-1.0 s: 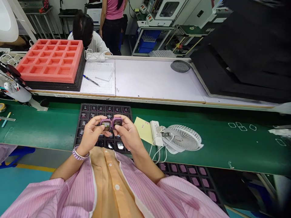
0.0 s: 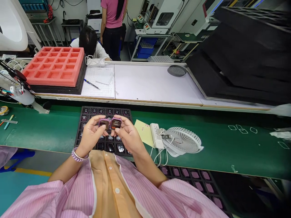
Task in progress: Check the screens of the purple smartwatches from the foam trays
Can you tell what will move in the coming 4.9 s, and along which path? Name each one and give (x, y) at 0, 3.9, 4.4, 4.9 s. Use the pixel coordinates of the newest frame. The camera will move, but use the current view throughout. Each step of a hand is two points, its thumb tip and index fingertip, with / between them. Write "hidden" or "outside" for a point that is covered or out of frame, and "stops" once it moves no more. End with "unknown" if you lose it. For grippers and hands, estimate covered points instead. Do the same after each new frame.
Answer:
purple smartwatch: (104, 124) hidden hidden (83, 111)
purple smartwatch: (116, 124) hidden hidden (147, 112)
right hand: (113, 128)/(114, 116) (140, 128)/(142, 118) unknown

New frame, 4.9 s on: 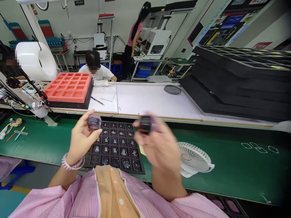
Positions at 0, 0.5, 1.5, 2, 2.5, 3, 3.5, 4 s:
purple smartwatch: (94, 122) (106, 126) (110, 120) (109, 87) (111, 69) (112, 73) (112, 77) (112, 82)
purple smartwatch: (145, 124) (116, 127) (119, 121) (128, 88) (128, 69) (128, 74) (128, 77) (127, 83)
left hand: (100, 126)/(93, 111) (110, 129)/(106, 118) (108, 123)/(109, 112) (110, 93)/(109, 76) (119, 78)/(111, 54) (123, 80)/(114, 59) (121, 81)/(113, 64) (119, 85)/(112, 72)
right hand: (137, 129)/(131, 118) (114, 132)/(114, 121) (117, 127)/(117, 116) (133, 80)/(127, 79) (126, 79)/(127, 58) (126, 85)/(126, 64) (128, 79)/(126, 67) (126, 83)/(123, 74)

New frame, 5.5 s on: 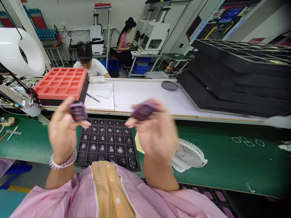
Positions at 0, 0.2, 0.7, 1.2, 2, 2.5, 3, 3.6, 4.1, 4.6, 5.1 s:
purple smartwatch: (78, 111) (100, 120) (103, 121) (105, 123) (103, 125) stops
purple smartwatch: (144, 111) (116, 120) (115, 121) (116, 122) (114, 125) (114, 124) (115, 125) (114, 129) (113, 125) stops
left hand: (79, 116)/(81, 105) (102, 121)/(98, 108) (105, 125)/(102, 112) (106, 124)/(104, 115) (107, 124)/(104, 117) (107, 127)/(103, 116) (106, 125)/(104, 118) (107, 125)/(104, 121) (106, 130)/(103, 117) (106, 125)/(103, 117) (108, 128)/(103, 118)
right hand: (140, 114)/(129, 106) (117, 121)/(115, 110) (113, 128)/(115, 113) (113, 126)/(114, 117) (111, 126)/(112, 119) (111, 127)/(113, 118) (113, 126)/(113, 120) (114, 124)/(112, 123) (110, 131)/(111, 119) (112, 128)/(112, 120) (112, 128)/(111, 120)

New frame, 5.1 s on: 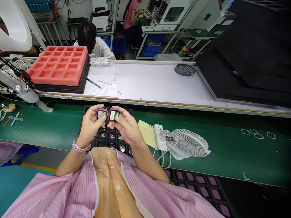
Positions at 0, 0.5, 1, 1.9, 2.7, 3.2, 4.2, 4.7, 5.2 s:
purple smartwatch: (114, 115) (114, 114) (116, 116) (117, 118) (117, 117) (116, 117) (120, 116) (120, 116) (122, 115)
left hand: (109, 116)/(103, 106) (108, 118)/(104, 104) (110, 117)/(105, 107) (111, 115)/(104, 114) (111, 119)/(105, 111) (108, 115)/(104, 109) (106, 114)/(105, 106) (105, 112)/(104, 111) (111, 119)/(106, 107)
right hand: (113, 116)/(112, 108) (110, 121)/(114, 107) (111, 119)/(113, 111) (113, 115)/(115, 113) (115, 115)/(113, 111) (114, 116)/(114, 110) (119, 113)/(117, 109) (120, 113)/(118, 109) (121, 112)/(120, 108)

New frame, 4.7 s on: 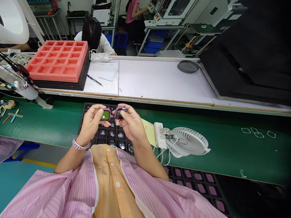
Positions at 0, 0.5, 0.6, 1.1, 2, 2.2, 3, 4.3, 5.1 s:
purple smartwatch: (105, 114) (106, 112) (106, 111) (103, 114) (83, 140) hidden hidden hidden hidden
purple smartwatch: (121, 113) (122, 112) (122, 112) (120, 114) (92, 140) (92, 143) hidden hidden hidden
purple smartwatch: (112, 144) (112, 144) (112, 144) (112, 144) (112, 144) (112, 144) (103, 150) hidden hidden
purple smartwatch: (121, 145) (121, 145) (121, 145) (121, 145) (121, 145) (121, 147) (121, 152) hidden hidden
left hand: (106, 109)/(104, 108) (111, 117)/(106, 104) (110, 116)/(106, 103) (111, 116)/(105, 108) (83, 143)/(83, 134) (94, 142)/(93, 141) (106, 141)/(104, 135) (106, 169)/(103, 144) (107, 159)/(102, 136)
right hand: (120, 110)/(118, 106) (121, 109)/(120, 106) (121, 110)/(120, 106) (122, 109)/(117, 107) (92, 146)/(91, 137) (106, 142)/(107, 140) (114, 138)/(112, 136) (136, 207)/(123, 157) (138, 187)/(122, 147)

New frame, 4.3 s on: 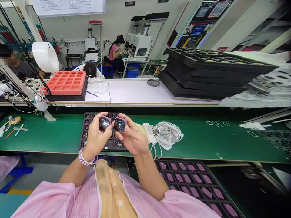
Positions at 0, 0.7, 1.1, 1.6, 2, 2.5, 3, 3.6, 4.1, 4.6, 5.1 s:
purple smartwatch: (105, 123) (107, 114) (106, 113) (105, 110) (105, 108) (104, 107) (109, 109) (110, 114) (108, 115) (109, 115) (112, 117)
purple smartwatch: (120, 125) (123, 114) (122, 111) (120, 108) (119, 106) (117, 104) (120, 106) (119, 111) (116, 112) (117, 113) (120, 115)
left hand: (110, 125)/(107, 114) (110, 121)/(106, 111) (109, 120)/(106, 111) (109, 119)/(104, 109) (109, 119)/(105, 109) (109, 119)/(104, 109) (110, 116)/(102, 108) (106, 120)/(104, 114) (107, 123)/(105, 117) (110, 122)/(106, 117) (107, 120)/(108, 118)
right hand: (125, 125)/(118, 116) (125, 120)/(117, 113) (124, 119)/(117, 113) (123, 118)/(117, 111) (123, 117)/(116, 111) (122, 117)/(117, 111) (119, 116)/(114, 111) (115, 123)/(114, 116) (114, 122)/(113, 117) (114, 125)/(114, 117) (119, 119)/(117, 118)

